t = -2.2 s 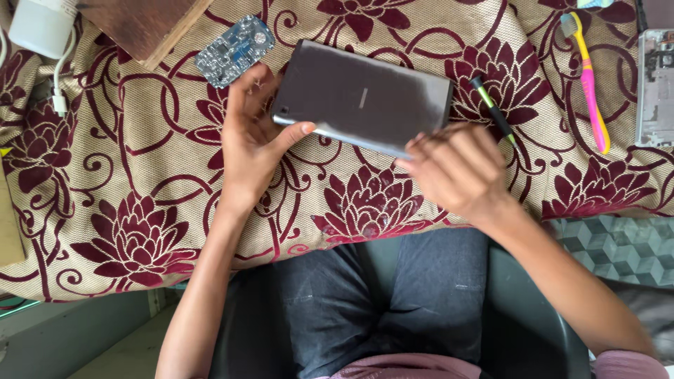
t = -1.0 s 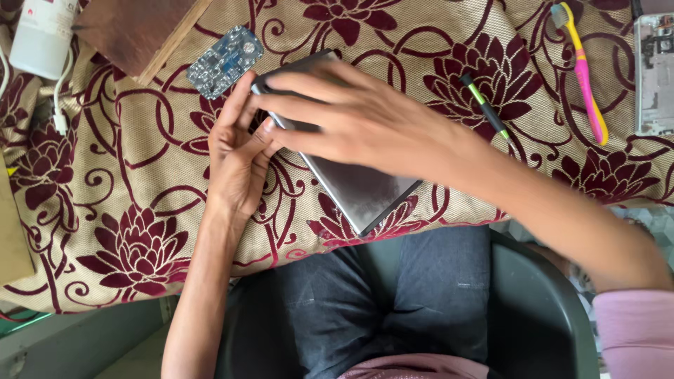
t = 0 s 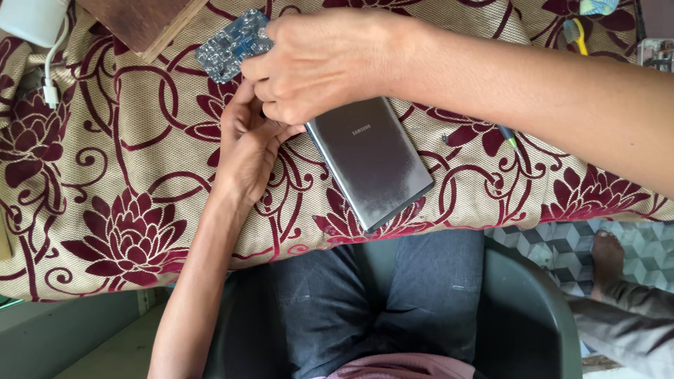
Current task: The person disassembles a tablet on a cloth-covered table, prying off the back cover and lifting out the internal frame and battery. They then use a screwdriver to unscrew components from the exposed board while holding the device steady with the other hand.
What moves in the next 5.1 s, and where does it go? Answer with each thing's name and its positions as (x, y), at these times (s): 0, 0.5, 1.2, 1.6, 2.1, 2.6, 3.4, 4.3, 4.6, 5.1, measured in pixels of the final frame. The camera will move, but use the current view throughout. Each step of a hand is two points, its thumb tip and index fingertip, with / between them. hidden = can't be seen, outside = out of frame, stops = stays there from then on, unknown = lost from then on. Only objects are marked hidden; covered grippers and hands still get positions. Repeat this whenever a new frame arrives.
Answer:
Samsung tablet body with battery: (355, 143) (356, 143) (350, 119) (360, 126) (371, 140) (374, 115) (373, 127) (366, 127) stops
dark gray tablet back cover: (355, 133) (358, 130) (440, 75) (436, 16) (417, 20) stops
green and black screwdriver: (508, 135) (508, 135) (508, 135) (508, 135) (508, 135) (490, 105) (511, 85) (526, 75) (526, 73) (505, 64)
left hand: (292, 110)/(282, 62) (292, 99)/(282, 53) (298, 104)/(268, 49) (317, 132)/(287, 68) (325, 158)/(308, 119) (336, 159)/(291, 131) (340, 192)/(309, 79) (340, 190)/(304, 88) stops
right hand: (291, 103)/(295, 84) (307, 96)/(305, 83) (423, 47)/(417, 43) (564, 52)/(567, 52) (475, 55)/(472, 50) (489, 123)/(497, 102) (499, 101)/(545, 52) (472, 83)/(548, 51) (472, 87)/(544, 55) (462, 82)/(506, 44)

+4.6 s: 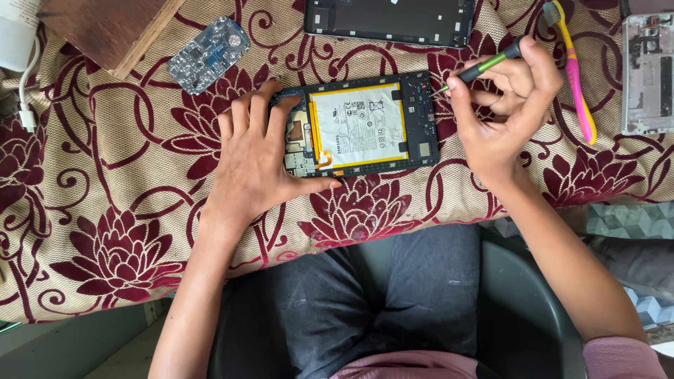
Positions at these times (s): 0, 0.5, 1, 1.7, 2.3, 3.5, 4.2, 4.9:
green and black screwdriver: (483, 66) (458, 56) (462, 48) (461, 42) (474, 58) (462, 49) (463, 52) (478, 55)
left hand: (336, 192)/(291, 95) (335, 192)/(289, 97) (339, 196)/(292, 100) (351, 201)/(309, 105) (430, 182)/(424, 121) (428, 175)/(424, 115) stops
right hand: (459, 78)/(527, 41) (449, 74)/(487, 33) (458, 66)/(496, 12) (454, 51)/(502, 1) (454, 72)/(507, 31) (453, 66)/(498, 24) (446, 74)/(492, 19) (465, 67)/(519, 39)

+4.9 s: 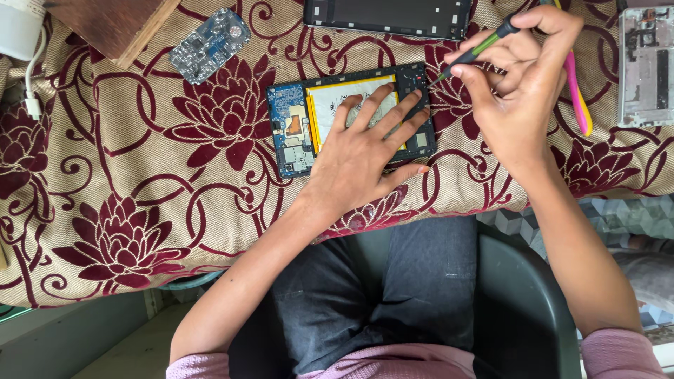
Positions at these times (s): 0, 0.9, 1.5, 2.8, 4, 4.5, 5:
green and black screwdriver: (477, 49) (479, 50) (480, 49) (458, 77) (489, 57) (495, 51) (461, 51)
left hand: (426, 170)/(425, 111) (427, 170)/(425, 110) (429, 169)/(426, 110) (429, 170)/(426, 112) (434, 170)/(431, 111) (435, 169)/(432, 111) (428, 154)/(428, 108)
right hand: (465, 63)/(519, 35) (465, 64)/(521, 39) (463, 64)/(519, 39) (447, 73)/(450, 55) (480, 77)/(481, 53) (480, 64)/(480, 45) (461, 56)/(481, 17)

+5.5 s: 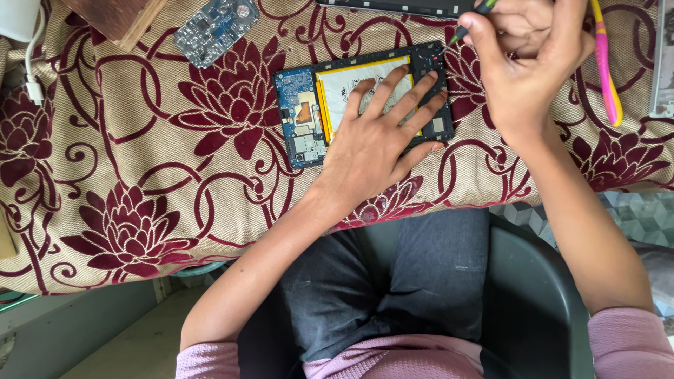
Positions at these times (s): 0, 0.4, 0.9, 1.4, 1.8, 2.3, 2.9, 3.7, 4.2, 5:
green and black screwdriver: (476, 15) (492, 20) (517, 39) (512, 37) (510, 41) (513, 41) (502, 42) (498, 38) (479, 37) (482, 42)
left hand: (438, 145)/(440, 95) (441, 145)/(439, 94) (434, 134)/(399, 75) (434, 131)/(400, 76) unknown
right hand: (475, 14)/outside (486, 23)/outside (495, 34)/(573, 4) (493, 32)/(566, 3) (491, 38)/(564, 12) (492, 41)/(565, 10) (474, 51)/(547, 13) (492, 55)/outside (469, 61)/outside (469, 61)/(518, 16)

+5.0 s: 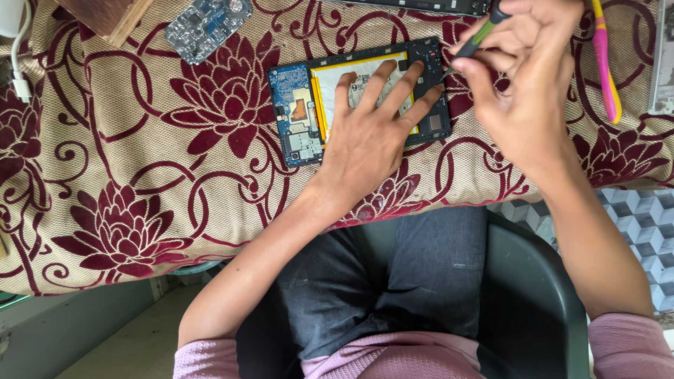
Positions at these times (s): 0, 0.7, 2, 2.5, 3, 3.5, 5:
green and black screwdriver: (479, 38) (474, 33) (485, 35) (488, 32) (487, 37) (480, 45) (497, 41)
left hand: (391, 128)/(435, 87) (402, 120)/(438, 83) stops
right hand: (466, 57)/(516, 11) (468, 58)/outside (475, 56)/outside (473, 56)/(539, 5) (465, 60)/(528, 11) (475, 61)/(504, 0) (474, 75)/(476, 44)

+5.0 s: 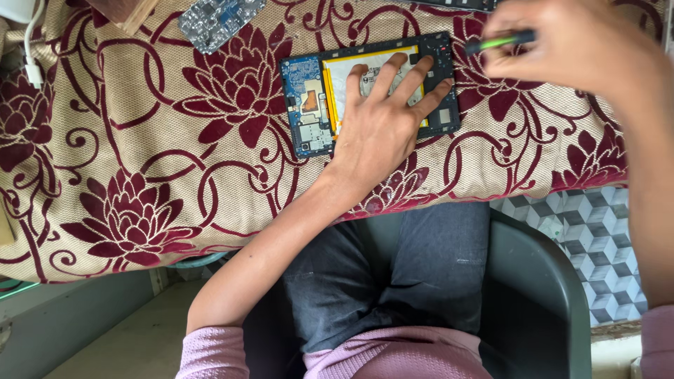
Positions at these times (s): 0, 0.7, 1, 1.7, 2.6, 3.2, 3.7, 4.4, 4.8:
Samsung tablet body with battery: (370, 95) (371, 94) (368, 96) (366, 98) (364, 98) (361, 96) (358, 94) (356, 99) (354, 103)
green and black screwdriver: (502, 41) (521, 46) (529, 48) (503, 91) (502, 92) (476, 111) (484, 94) (475, 108) (474, 109)
left hand: (407, 112)/(445, 82) (408, 114)/(446, 81) (406, 120)/(430, 95) (402, 121)/(427, 96) (402, 120)/(427, 95) (405, 128)/(432, 111) (403, 129)/(431, 115) (393, 154)/(423, 133) (392, 165)/(422, 138)
right hand: (479, 75)/(482, 43) (541, 34)/(542, 36) (533, 47)/(532, 33) (472, 109)/(542, 67) (471, 111)/(538, 68) (461, 122)/(508, 100) (470, 111)/(525, 74) (467, 130)/(515, 89) (464, 133)/(516, 95)

